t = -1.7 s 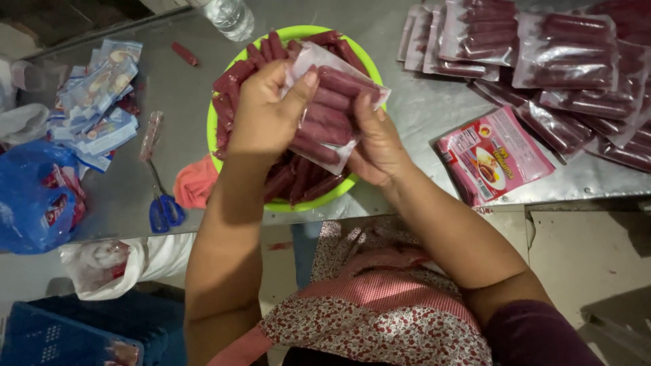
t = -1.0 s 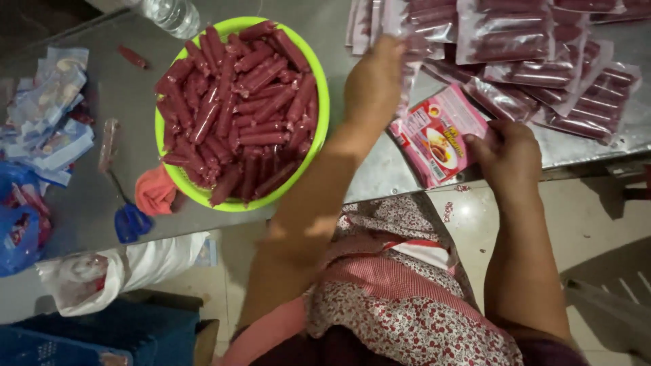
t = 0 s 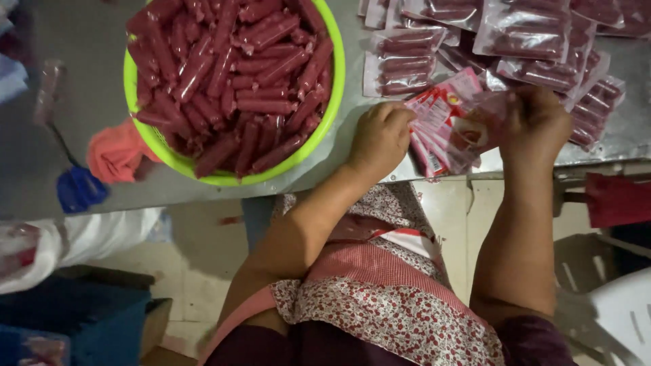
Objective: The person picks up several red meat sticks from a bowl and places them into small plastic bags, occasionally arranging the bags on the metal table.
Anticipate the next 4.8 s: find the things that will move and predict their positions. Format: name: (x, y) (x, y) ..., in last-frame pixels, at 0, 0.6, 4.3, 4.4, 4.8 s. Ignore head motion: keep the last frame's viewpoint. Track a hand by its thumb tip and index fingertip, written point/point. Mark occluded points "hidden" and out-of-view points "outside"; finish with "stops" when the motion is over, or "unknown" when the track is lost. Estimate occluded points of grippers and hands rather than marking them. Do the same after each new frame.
pink printed plastic bag: (468, 120) (509, 70) hidden hidden (399, 115)
bunch of red meat sticks: hidden hidden (53, 0) outside outside
left hand: (404, 125)/(414, 114) (406, 132)/(415, 114) (93, 26)/outside (63, 12)/outside (146, 10)/outside
right hand: (514, 98)/(511, 97) (596, 71)/(610, 64) unknown

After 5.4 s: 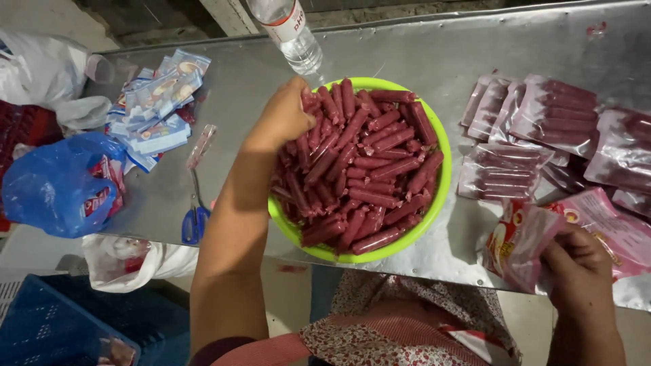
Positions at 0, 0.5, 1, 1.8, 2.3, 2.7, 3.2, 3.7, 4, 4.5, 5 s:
pink printed plastic bag: (522, 244) (512, 244) (521, 217) (364, 124) (364, 123) (362, 124) (365, 114) (367, 120) (371, 127) (383, 148) (399, 156)
bunch of red meat sticks: (308, 102) (272, 71) (303, 123) (339, 177) (337, 160) (333, 133) (341, 111) (338, 106) (352, 114) (380, 155) (401, 161)
left hand: (308, 120)/(308, 97) (291, 95)/(278, 61) (302, 147)/(297, 117) (324, 164)/(346, 157) (334, 142)/(349, 138) (349, 145)/(350, 136) (348, 146)/(351, 108) (331, 132)/(337, 104) (337, 127)/(346, 97) (356, 152)/(376, 117) (384, 189)/(416, 125)
right hand: (536, 237)/(537, 223) (527, 238)/(526, 231) (539, 216)/(536, 205) (361, 126)/(348, 115) (352, 127)/(342, 121) (360, 105)/(350, 102) (360, 98)/(347, 91) (367, 91)/(354, 87) (370, 90)/(356, 90) (404, 127)/(391, 104) (422, 175)/(408, 160)

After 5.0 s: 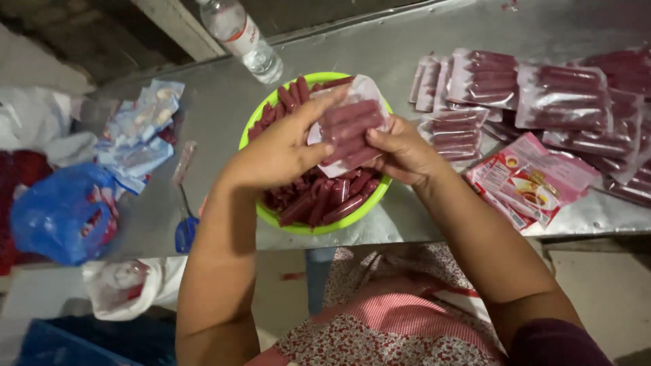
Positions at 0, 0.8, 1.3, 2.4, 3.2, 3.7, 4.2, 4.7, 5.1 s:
pink printed plastic bag: (349, 126) (417, 143) (435, 155) (458, 156) (451, 141) stops
pink printed plastic bag: (536, 175) (536, 175) (536, 175) (536, 175) (537, 169) (537, 173) (612, 152) (480, 171) (444, 219)
bunch of red meat sticks: (351, 130) (418, 146) (435, 158) (456, 159) (453, 146) stops
left hand: (332, 147)/(347, 90) (376, 131)/(383, 116) (397, 141)/(391, 119) (444, 138)/(442, 129) (456, 167)/(459, 148) (450, 207)/(455, 193) (461, 227)/(466, 216) (455, 192)/(433, 169) (426, 221)/(409, 180)
right hand: (366, 136)/(356, 128) (427, 135)/(412, 126) (467, 141)/(428, 132) (491, 146)/(455, 137) (542, 183)/(581, 182) (591, 173)/(591, 175) outside (527, 161)/(521, 167) (491, 194)/(478, 195)

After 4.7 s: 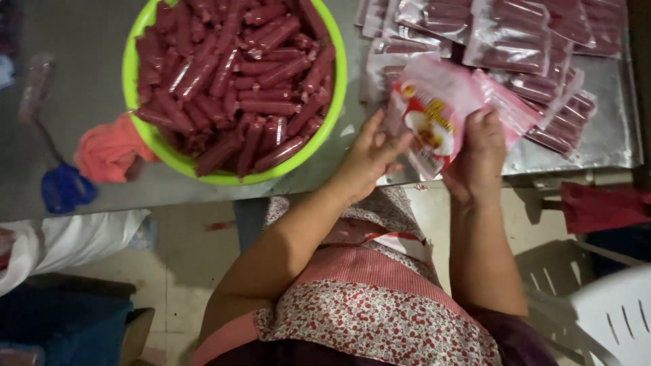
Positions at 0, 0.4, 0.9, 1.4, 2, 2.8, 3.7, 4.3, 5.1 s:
pink printed plastic bag: (432, 114) (391, 166) (403, 146) (412, 157) (396, 167) (391, 173) (383, 178) (333, 69) (239, 38)
bunch of red meat sticks: hidden hidden hidden (219, 154) (221, 148) (256, 130) (256, 123) (208, 104) (225, 101)
left hand: (408, 136)/(382, 109) (374, 169)/(357, 122) (380, 176)/(371, 143) (358, 188)/(356, 158) (221, 163)/(216, 132) (271, 143)/(258, 99) (254, 131)/(262, 86) (215, 94)/(213, 78) (206, 80)/(217, 57)
right hand: (480, 104)/(472, 110) (441, 140)/(425, 140) (400, 154)/(412, 155) (423, 137)/(427, 132) (409, 151)/(410, 144) (403, 154)/(403, 150) (394, 158)/(394, 152) (344, 42)/(341, 25) (221, 32)/(215, 28)

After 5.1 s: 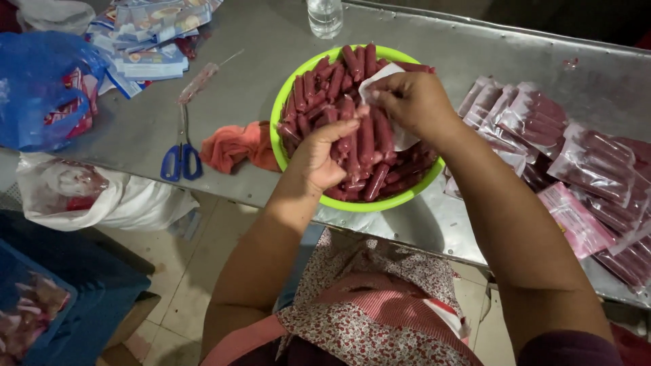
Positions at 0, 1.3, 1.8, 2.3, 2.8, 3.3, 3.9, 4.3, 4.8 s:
pink printed plastic bag: (390, 102) (396, 103) (401, 105) (395, 108) (424, 114) (433, 134) (514, 164) (503, 161) (495, 158)
pink printed plastic bag: (576, 219) (576, 219) (576, 219) (576, 219) (576, 219) (576, 219) (576, 219) (576, 219) (560, 225)
bunch of red meat sticks: (361, 140) (383, 90) (398, 102) (397, 118) (434, 118) (440, 138) (519, 165) (508, 162) (499, 160)
left hand: (356, 122)/(367, 109) (391, 110)/(399, 93) (402, 91)/(407, 77) (392, 90)/(412, 66) (425, 119)/(443, 75) (432, 112)/(443, 83) (545, 138)/(541, 145) (495, 158)/(513, 136) (502, 223)/(512, 219)
right hand: (374, 93)/(369, 89) (411, 70)/(399, 67) (419, 63)/(405, 66) (444, 104)/(451, 70) (440, 136)/(433, 111) (498, 138)/(449, 111) (542, 190)/(546, 181) (529, 243)/(547, 236) (526, 248)/(531, 249)

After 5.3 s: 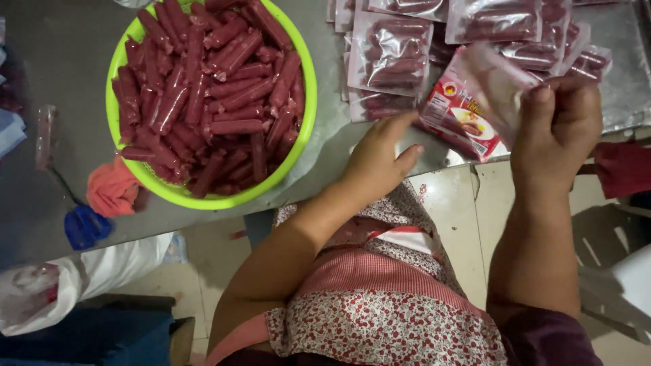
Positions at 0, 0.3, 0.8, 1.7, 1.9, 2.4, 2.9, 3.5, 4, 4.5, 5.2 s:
pink printed plastic bag: (498, 91) (394, 118) (372, 119) (391, 143) (392, 151) (391, 160) (374, 172) (374, 178) (377, 177) (378, 176) (340, 31)
bunch of red meat sticks: hidden hidden hidden hidden (135, 100) (135, 76) (147, 62) (165, 38) (160, 6) (227, 13) (153, 25)
left hand: (420, 150)/(416, 116) (383, 132)/(375, 121) (381, 145)/(358, 105) (370, 146)/(369, 143) (372, 156)/(368, 134) (183, 114)/(153, 91) (202, 105)/(163, 73) (192, 75)/(181, 50) (189, 37)/outside (231, 46)/(250, 12) (183, 58)/(162, 19)
right hand: (541, 84)/(536, 88) (448, 92)/(435, 108) (371, 154)/(373, 137) (413, 125)/(409, 132) (415, 121)/(420, 113) (416, 127)/(417, 127) (391, 144)/(390, 141) (389, 149)/(388, 148) (393, 150)/(392, 148) (396, 149)/(396, 148) outside

